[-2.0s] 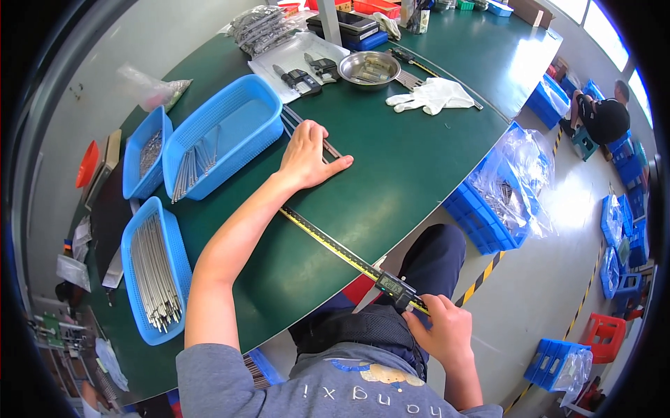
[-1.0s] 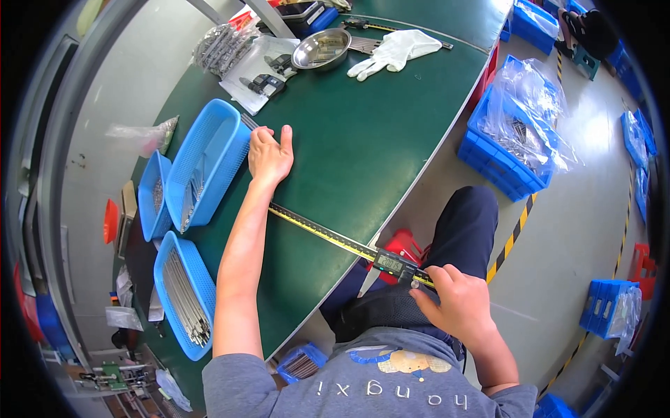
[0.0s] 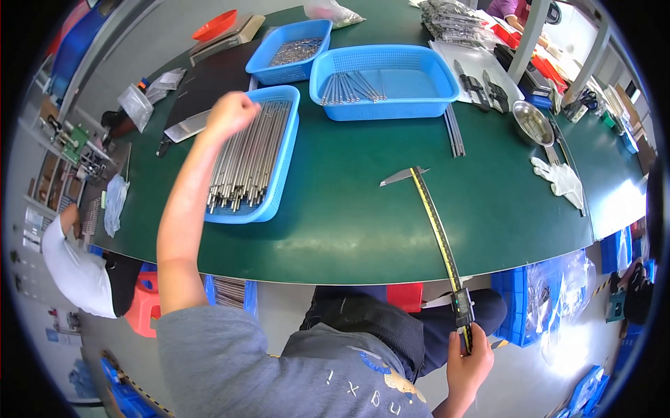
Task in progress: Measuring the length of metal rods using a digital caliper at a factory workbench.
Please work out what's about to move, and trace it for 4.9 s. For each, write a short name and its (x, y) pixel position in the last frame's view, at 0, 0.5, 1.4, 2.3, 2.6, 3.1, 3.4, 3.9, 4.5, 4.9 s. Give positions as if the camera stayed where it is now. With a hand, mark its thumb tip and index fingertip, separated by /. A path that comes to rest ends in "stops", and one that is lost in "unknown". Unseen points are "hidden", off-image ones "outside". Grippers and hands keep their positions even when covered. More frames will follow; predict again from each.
thin metal rod: hidden (243, 118) (416, 249) (408, 240) (406, 244) (406, 243) (404, 248) (407, 248) (356, 74) hidden
left hand: (257, 106)/(250, 110) (246, 91)/(247, 90) (422, 288)/(424, 284) (405, 271)/(421, 267) (403, 271)/(417, 268) (405, 269)/(420, 267) (399, 267)/(421, 265) (404, 283)/(423, 276) (357, 74)/(363, 69) (272, 120)/(261, 120)

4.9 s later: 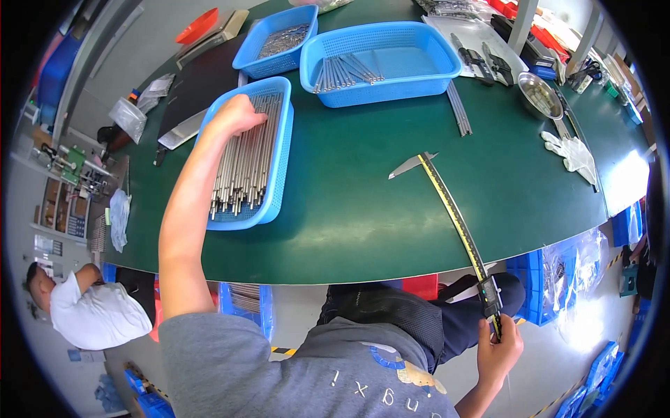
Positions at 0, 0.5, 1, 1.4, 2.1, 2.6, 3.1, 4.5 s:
digital caliper: (468, 240) (463, 241) (464, 241) (463, 241) (457, 242) (453, 241) (450, 243) (465, 244)
thin metal rod: hidden (292, 88) (423, 246) (422, 240) (419, 233) (419, 234) (418, 234) (429, 241)
left hand: (263, 114)/(252, 116) (300, 92)/(301, 82) (428, 299)/(436, 295) (431, 291)/(437, 287) (425, 276)/(438, 271) (423, 271)/(437, 268) (418, 266)/(445, 265) (432, 293)/(443, 286)
right hand: (482, 323)/(498, 320) (482, 319)/(498, 311) (482, 322)/(498, 316) (481, 322)/(497, 317) (475, 324)/(492, 315) (468, 321)/(485, 325) (457, 324)/(484, 318) (480, 336)/(494, 330)

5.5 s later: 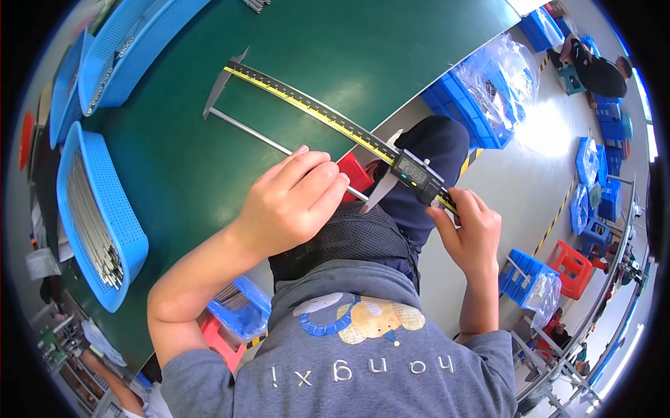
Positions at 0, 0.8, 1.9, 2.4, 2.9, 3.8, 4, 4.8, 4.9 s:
digital caliper: (348, 129) (337, 135) (340, 138) (338, 127) (356, 109) (351, 118) (350, 121) stops
thin metal rod: (290, 154) (282, 156) (287, 170) outside outside hidden hidden hidden hidden
thin metal rod: hidden hidden hidden hidden hidden (93, 202) (56, 200) (294, 159) (294, 160)
left hand: (328, 195)/(336, 179) (312, 187)/(338, 154) (327, 205)/(333, 196) outside outside (72, 164)/(72, 165) (35, 163)/(32, 155) (355, 223)/(362, 205) (356, 222)/(362, 206)
right hand: (427, 209)/(447, 196) (409, 220)/(435, 187) (417, 211)/(438, 192) (416, 204)/(435, 186) (433, 191)/(445, 173) (432, 198)/(446, 176) (432, 198)/(446, 181) stops

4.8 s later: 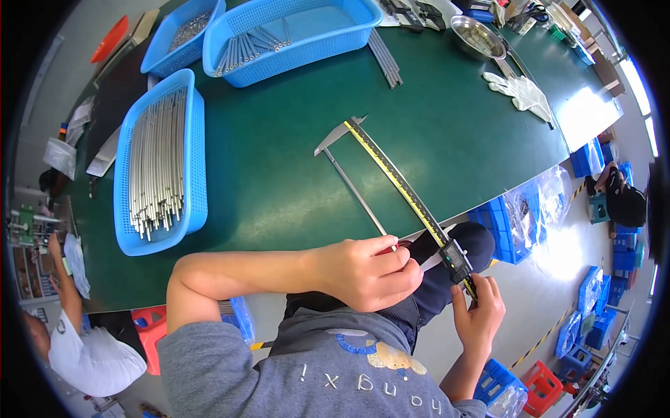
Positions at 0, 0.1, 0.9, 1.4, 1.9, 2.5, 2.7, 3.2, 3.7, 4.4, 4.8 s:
digital caliper: (417, 206) (416, 206) (415, 205) (409, 203) (406, 208) (404, 208) (405, 210) (401, 207) (417, 197) (415, 194) (414, 200)
thin metal rod: (373, 216) (371, 217) (372, 214) (364, 207) (363, 209) (361, 210) (361, 211) (360, 213) (249, 29) hidden hidden
left hand: (397, 283)/(410, 271) (398, 283)/(409, 271) (399, 275)/(404, 264) (390, 262)/(408, 256) (386, 258)/(407, 248) (380, 250)/(397, 242) (379, 250)/(396, 242) (377, 262)/(388, 255) (246, 32)/(253, 22) (177, 110)/(169, 115) (177, 114)/(172, 111)
right hand: (455, 288)/(470, 279) (456, 288)/(471, 278) (452, 289)/(467, 280) (446, 290)/(464, 280) (438, 290)/(458, 285) (433, 292)/(456, 279) (432, 292)/(455, 280) (438, 289)/(458, 275) (453, 279)/(468, 268) (453, 276)/(469, 265) (449, 282)/(467, 271)

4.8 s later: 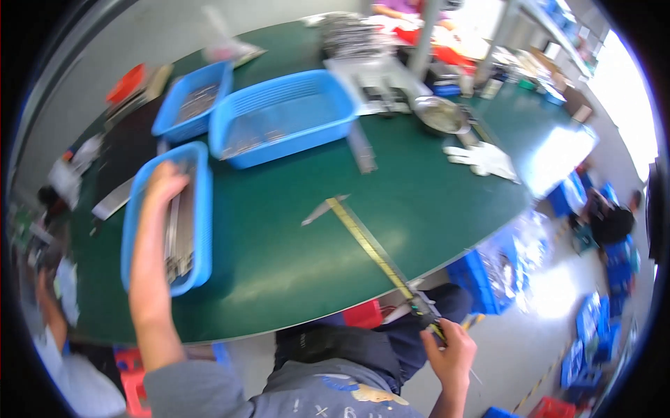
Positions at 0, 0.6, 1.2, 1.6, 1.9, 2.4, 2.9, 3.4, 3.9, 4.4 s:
digital caliper: (385, 265) (396, 259) (402, 262) (401, 265) (397, 265) (388, 265) (394, 268) (390, 265) (384, 269) (380, 268)
thin metal rod: hidden (291, 229) (361, 269) (358, 267) (351, 263) (348, 265) (352, 266) (349, 265) (347, 269) (341, 271)
left hand: (178, 180)/(174, 176) (292, 240)/(305, 225) (375, 307)/(385, 297) (374, 305)/(383, 295) (362, 297)/(377, 290) (356, 292)/(372, 286) (361, 294)/(377, 289) (357, 293)/(372, 286) (352, 300)/(375, 287) (361, 313)/(366, 307)

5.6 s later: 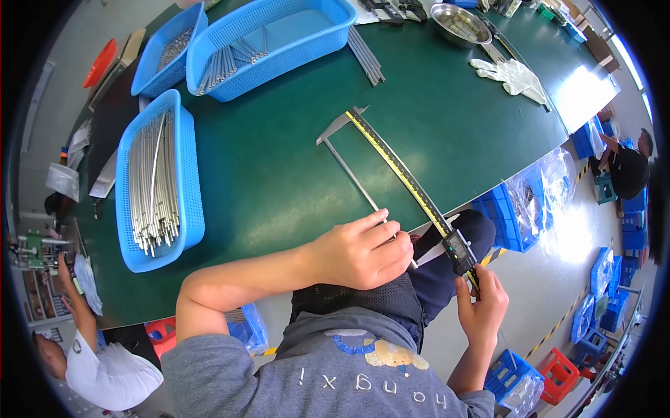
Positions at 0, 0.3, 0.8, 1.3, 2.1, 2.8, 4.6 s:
digital caliper: (420, 198) (415, 196) (407, 194) (405, 197) (399, 195) (414, 196) (504, 274)
thin metal rod: (374, 204) (367, 198) (363, 199) (364, 199) (356, 208) hidden hidden
left hand: (395, 258)/(406, 249) (387, 249)/(397, 238) (381, 242)/(396, 232) (372, 234)/(406, 219) (373, 247)/(376, 244) (200, 61)/(219, 48) (412, 99)/(440, 166)
right hand: (458, 279)/(474, 268) (456, 281)/(471, 267) (448, 280)/(465, 272) (436, 282)/(462, 272) (443, 279)/(462, 267) (445, 269)/(463, 257) (494, 307)/(523, 296)

